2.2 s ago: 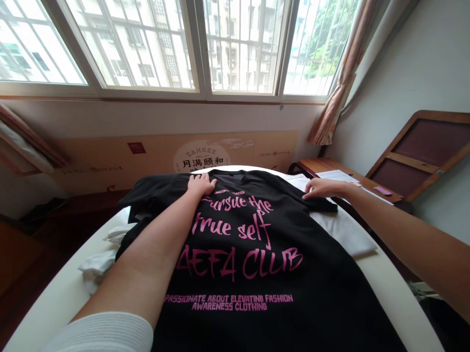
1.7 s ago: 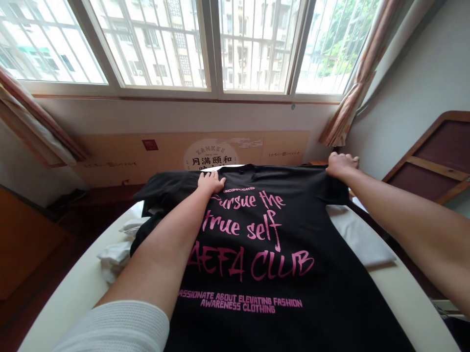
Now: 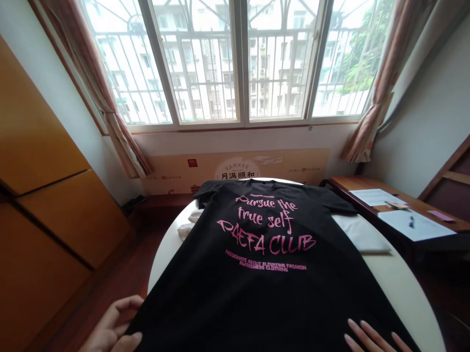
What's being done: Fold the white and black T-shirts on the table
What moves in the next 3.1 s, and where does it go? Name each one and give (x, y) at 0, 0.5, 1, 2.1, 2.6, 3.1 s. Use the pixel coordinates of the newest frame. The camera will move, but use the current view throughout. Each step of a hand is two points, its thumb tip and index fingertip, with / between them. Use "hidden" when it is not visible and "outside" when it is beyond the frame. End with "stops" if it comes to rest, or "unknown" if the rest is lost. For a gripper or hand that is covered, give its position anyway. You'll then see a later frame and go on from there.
black T-shirt with pink lettering: hidden hidden (272, 274) (269, 250) (270, 253) (273, 254)

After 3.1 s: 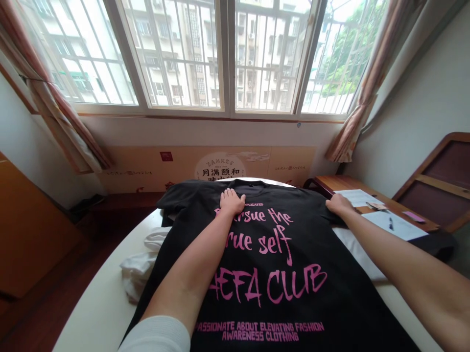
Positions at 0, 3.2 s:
black T-shirt with pink lettering: (261, 279) (240, 276)
left hand: (244, 194)/(232, 189) (230, 190)/(221, 181)
right hand: (323, 200)/(327, 200) (274, 345)/(256, 274)

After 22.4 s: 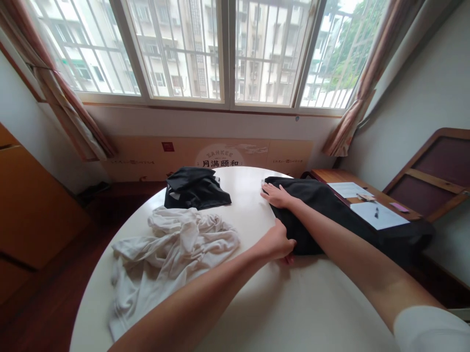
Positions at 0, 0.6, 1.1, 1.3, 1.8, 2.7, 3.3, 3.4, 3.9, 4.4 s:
black T-shirt with pink lettering: (312, 215) (306, 219) (317, 220) (323, 221) (339, 223) stops
crumpled white T-shirt: (173, 256) (173, 256) (173, 256) (173, 256) (169, 259) (221, 264) (249, 271) (255, 270) (266, 245) (273, 248)
left hand: (296, 245)/(284, 224) (298, 251)/(289, 228) (300, 254)/(281, 223) (279, 259)/(275, 241) (210, 221)/(207, 229) (194, 224)/(196, 230) (180, 209)/(180, 209) (213, 251)/(215, 229) (171, 206)/(167, 202) (192, 214)/(193, 217)
right hand: (261, 193)/(260, 186) (301, 191)/(306, 184) (292, 222)/(295, 209) (292, 220)/(295, 207) (235, 257)/(240, 232) (287, 231)/(282, 236) (288, 225)/(288, 218) (289, 223)/(288, 222) (318, 204)/(316, 200) (319, 208)/(321, 215)

